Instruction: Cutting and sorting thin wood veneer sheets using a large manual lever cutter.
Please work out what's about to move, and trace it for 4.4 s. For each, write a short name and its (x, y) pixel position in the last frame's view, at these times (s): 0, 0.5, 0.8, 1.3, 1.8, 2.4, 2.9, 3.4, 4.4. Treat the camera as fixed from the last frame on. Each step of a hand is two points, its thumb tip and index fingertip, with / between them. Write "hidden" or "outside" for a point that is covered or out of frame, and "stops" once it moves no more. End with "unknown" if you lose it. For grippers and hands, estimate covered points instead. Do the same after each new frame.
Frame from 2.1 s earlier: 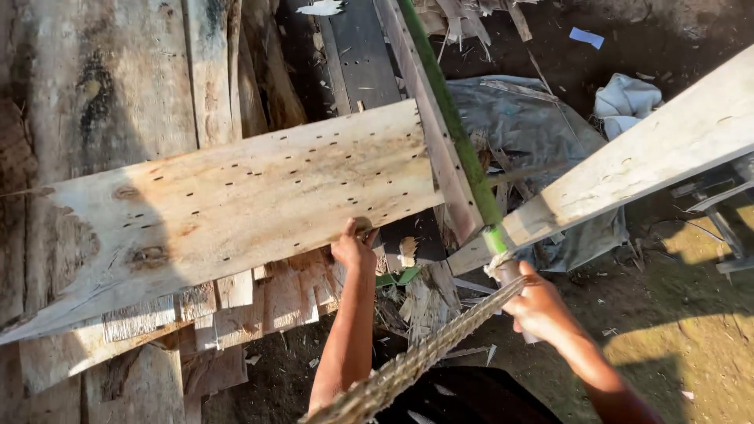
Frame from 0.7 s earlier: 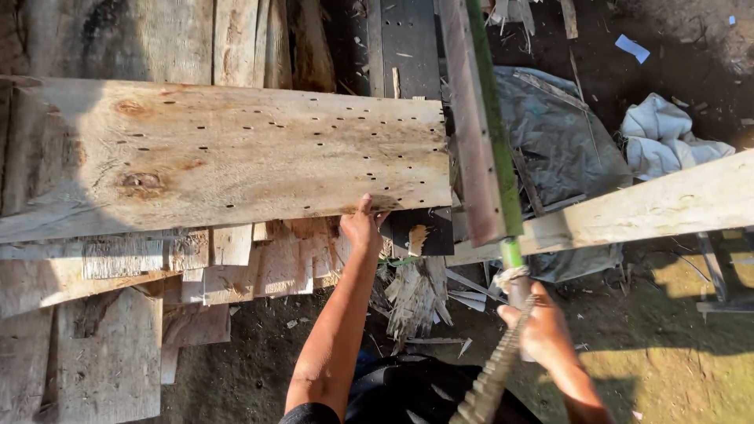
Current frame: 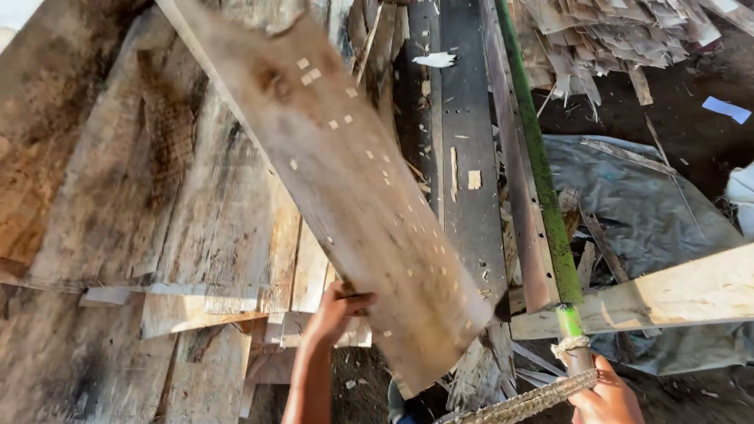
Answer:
green lever cutter blade arm: (530, 183) (527, 182) (526, 186) (527, 179) (533, 185) (532, 188) (531, 191) (548, 174) (524, 180)
pale veneer sheet with small holes: (348, 188) (304, 263) (303, 276) (298, 277) (324, 217) (352, 213) (360, 214) (350, 209) (390, 235)
left hand: (370, 296)/(365, 299) (271, 271)/(272, 273) (360, 301)/(375, 303) (338, 289)/(344, 289) (375, 253)/(377, 246) (388, 247)/(390, 248) (387, 248)/(393, 246) (388, 242)/(390, 243) (347, 255)/(337, 245)
right hand: (560, 378)/(565, 357) (564, 381)/(568, 358) (566, 384)/(570, 360) (562, 377)/(566, 362) (569, 379)/(570, 356) (568, 381)/(582, 361) (542, 362)/(547, 350) (593, 366)/(602, 348) (562, 372)/(566, 366)

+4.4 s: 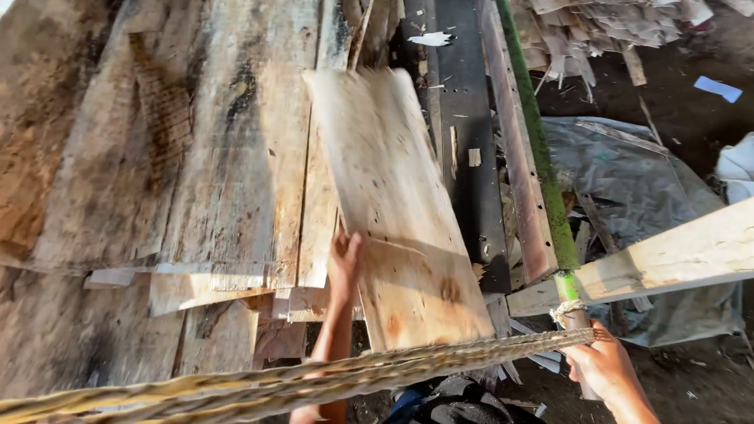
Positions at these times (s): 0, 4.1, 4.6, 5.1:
large dark-stained veneer sheet: (200, 130) (208, 139) (191, 137) (187, 152)
left hand: (353, 238)/(342, 230) (153, 273)/(144, 279) (96, 244)/(60, 260) (29, 233)/(33, 241)

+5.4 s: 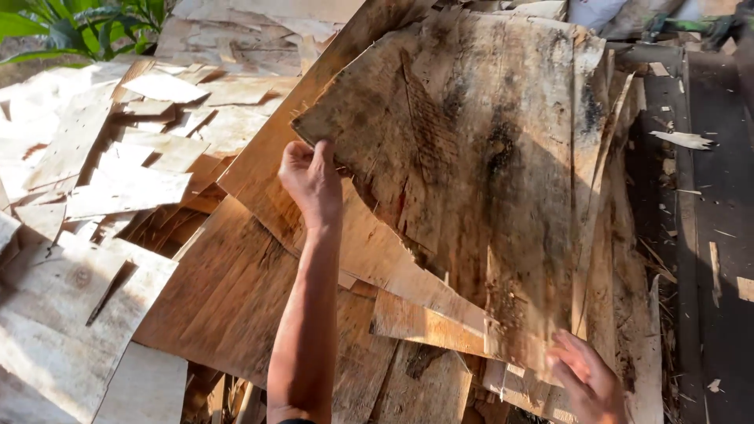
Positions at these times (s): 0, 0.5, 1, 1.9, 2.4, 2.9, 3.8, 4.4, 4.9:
large dark-stained veneer sheet: (459, 165) (445, 227) (449, 229) (555, 208) stops
long brown veneer piece: hidden hidden hidden (454, 230) (547, 239) (552, 233) (506, 236) (556, 258) (596, 280)
narrow veneer strip: hidden hidden hidden hidden (434, 234) (434, 234) (442, 193) (523, 167) (523, 167)
left hand: (319, 146)/(314, 163) (334, 374)/(324, 374) (449, 410)/(402, 344) (414, 393)/(404, 362) (535, 405)/(536, 375) (565, 407)/(557, 360) (429, 335)/(429, 300) (436, 353)/(424, 342) (578, 346)/(582, 342)
right hand: (555, 358)/(565, 333) (535, 347)/(538, 331) (453, 343)/(475, 324) (530, 339)/(525, 337) (657, 371)/(617, 372) (663, 401)/(585, 396) (549, 398)/(566, 380) outside/(646, 417) unknown

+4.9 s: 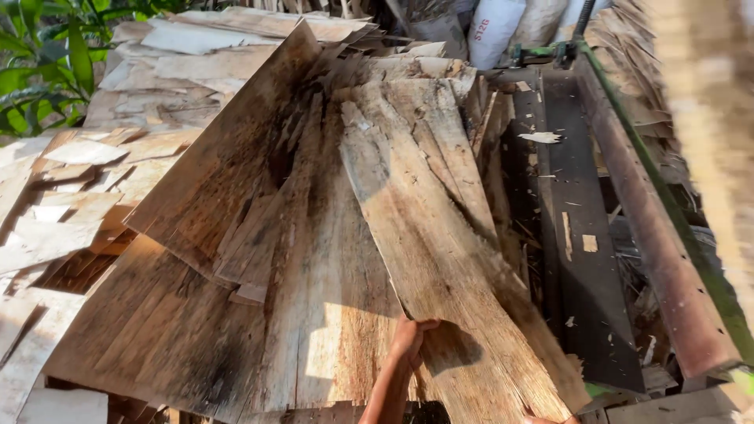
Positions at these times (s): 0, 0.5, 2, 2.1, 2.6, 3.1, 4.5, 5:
long brown veneer piece: (442, 259) (558, 271) (582, 229) (579, 224) (576, 220) (568, 222) (573, 246) (569, 241)
left hand: (435, 313)/(442, 311) (569, 286)/(569, 274) (559, 313)/(540, 302) (557, 308)/(552, 303) (557, 307)/(552, 296) (557, 306)/(552, 296) (570, 345)/(562, 333) (562, 342)/(552, 325)

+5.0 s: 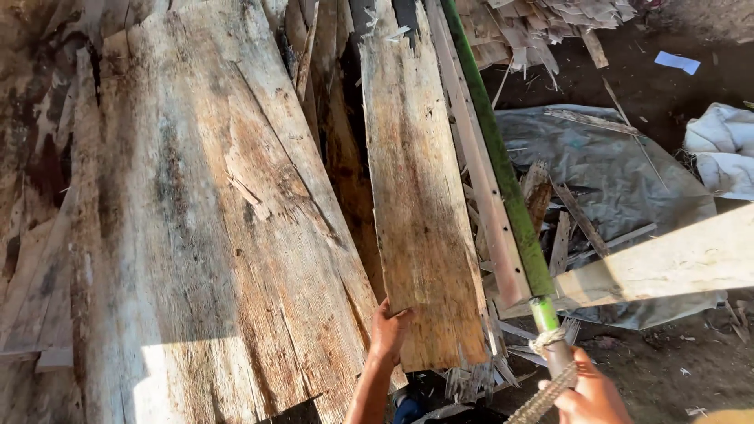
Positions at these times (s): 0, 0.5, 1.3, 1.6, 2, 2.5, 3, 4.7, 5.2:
green lever cutter blade arm: (490, 165) (512, 181) (489, 183) (496, 162) (486, 162) (488, 170) (486, 167) hidden hidden
long brown veneer piece: (419, 200) (410, 190) (423, 210) (427, 227) (431, 183) (433, 166) (431, 161) (316, 241) (278, 255)
left hand: (413, 311)/(407, 293) (367, 302)/(358, 302) (420, 316)/(413, 298) (424, 339)/(414, 319) (433, 286)/(428, 273) (432, 261)/(429, 248) (427, 258)/(419, 242) (364, 228)/(378, 234) (336, 250)/(342, 243)
right hand: (543, 383)/(553, 350) (555, 369)/(576, 344) (562, 416)/(555, 371) (582, 393)/(584, 352) (545, 379)/(555, 340) (543, 376)/(558, 341) (535, 373)/(551, 349) unknown

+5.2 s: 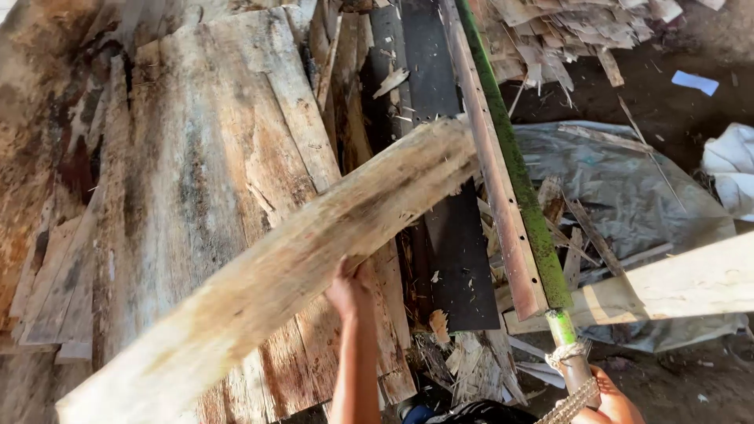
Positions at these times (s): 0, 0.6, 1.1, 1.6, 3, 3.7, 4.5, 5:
green lever cutter blade arm: hidden (504, 192) (525, 168) (500, 182) (504, 181) (497, 177) stops
long brown veneer piece: (289, 265) (279, 259) (285, 229) (286, 236) (445, 218) (434, 168) (439, 169) (443, 158)
left hand: (346, 260)/(351, 252) (308, 273)/(312, 273) (307, 248)/(312, 248) (292, 250)/(295, 246) (447, 361)/(436, 348) (431, 275)/(425, 265) (443, 255)/(423, 234) (445, 245)/(423, 222)

